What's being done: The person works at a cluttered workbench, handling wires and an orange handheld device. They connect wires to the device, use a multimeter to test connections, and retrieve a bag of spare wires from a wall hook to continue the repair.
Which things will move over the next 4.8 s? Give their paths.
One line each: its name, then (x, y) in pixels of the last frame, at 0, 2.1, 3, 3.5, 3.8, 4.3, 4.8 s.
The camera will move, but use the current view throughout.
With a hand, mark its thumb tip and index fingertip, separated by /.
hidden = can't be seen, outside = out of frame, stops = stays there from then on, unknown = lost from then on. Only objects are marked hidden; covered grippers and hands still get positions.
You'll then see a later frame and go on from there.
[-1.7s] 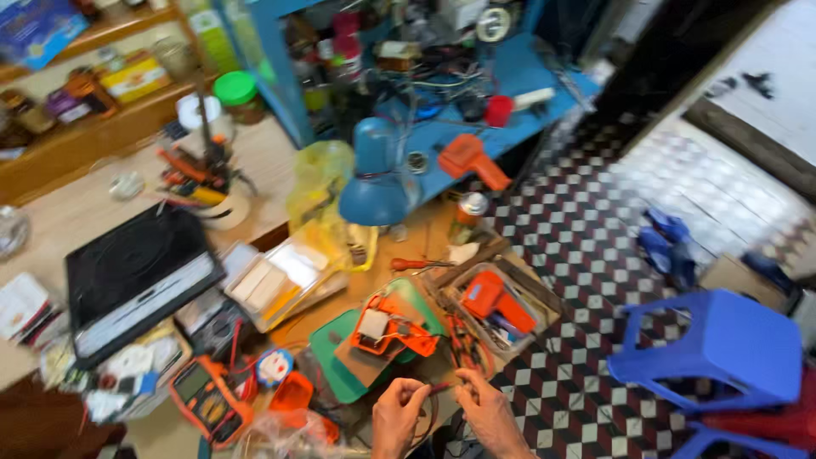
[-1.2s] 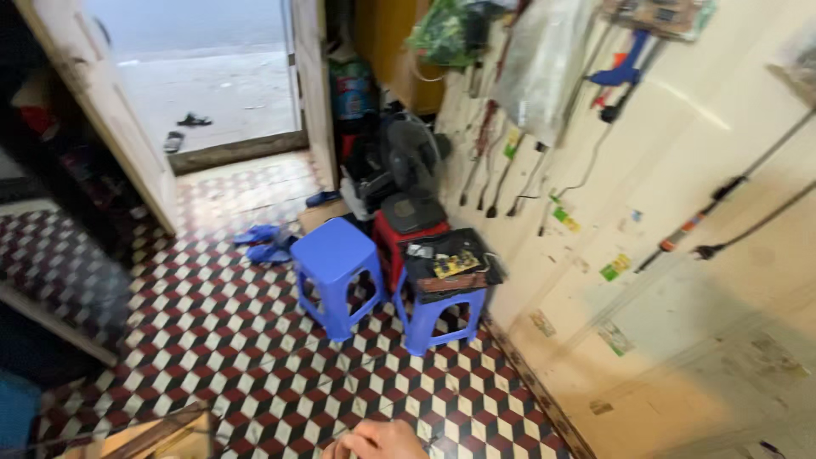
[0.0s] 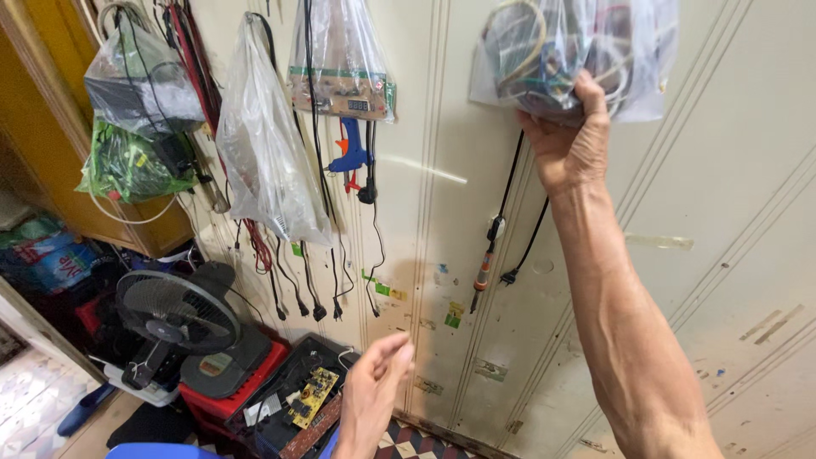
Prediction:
clear plastic bag of spare wires: (571, 57) (665, 46) (622, 187) (540, 285) (526, 306) (465, 366) (443, 415)
left hand: (404, 356)/(403, 342) outside/(560, 16) (607, 8)/(595, 29) (588, 21)/(565, 26) (521, 166)/(515, 160) (434, 417)/(429, 406) (365, 446)/outside
right hand: (583, 81)/(571, 68) outside (578, 105)/(564, 118) (529, 234)/(513, 251) (515, 267)/(502, 283) (475, 331)/(474, 342) (449, 392)/(459, 409)

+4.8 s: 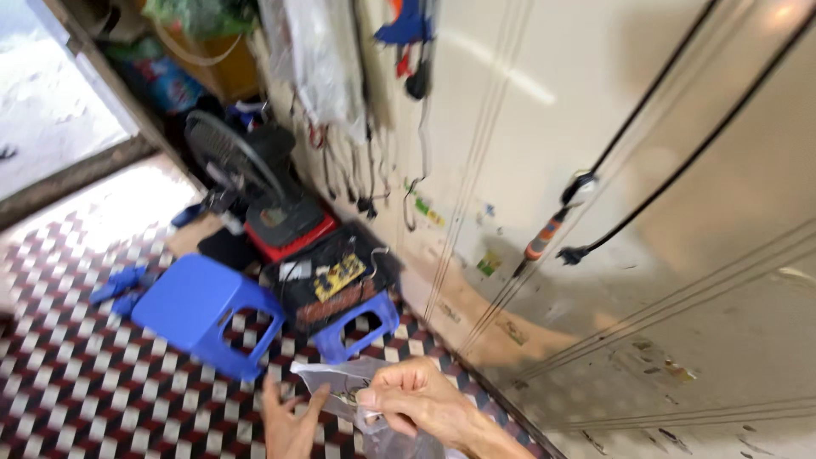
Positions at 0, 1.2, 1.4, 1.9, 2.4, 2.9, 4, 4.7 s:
clear plastic bag of spare wires: (370, 408) outside outside outside outside outside outside outside
left hand: (318, 387)/(271, 376) outside outside outside outside outside outside outside
right hand: (369, 396)/(377, 417) (251, 388)/(279, 397) (217, 458)/outside outside outside outside outside outside

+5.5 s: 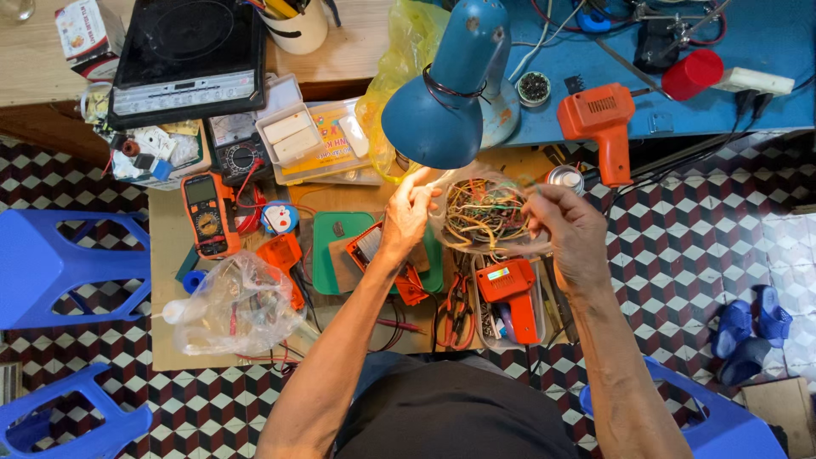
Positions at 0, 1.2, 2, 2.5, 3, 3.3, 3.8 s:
clear plastic bag of spare wires: (487, 212) (484, 191) (488, 183) stops
thin green wire: hidden hidden (474, 255) (465, 262) (443, 235) (467, 250) (438, 242)
left hand: (427, 188)/(425, 167) (455, 237)/(449, 222) (430, 243)/(442, 229) (423, 234)/(436, 223) (438, 238)/(457, 242) (432, 243)/(451, 243) (374, 239)/(384, 236)
right hand: (538, 203)/(529, 199) (539, 202)/(526, 198) (501, 270)/(496, 258) (491, 278)/(486, 267) (451, 224)/(438, 226) (474, 202)/(467, 205) (479, 249)/(480, 245)

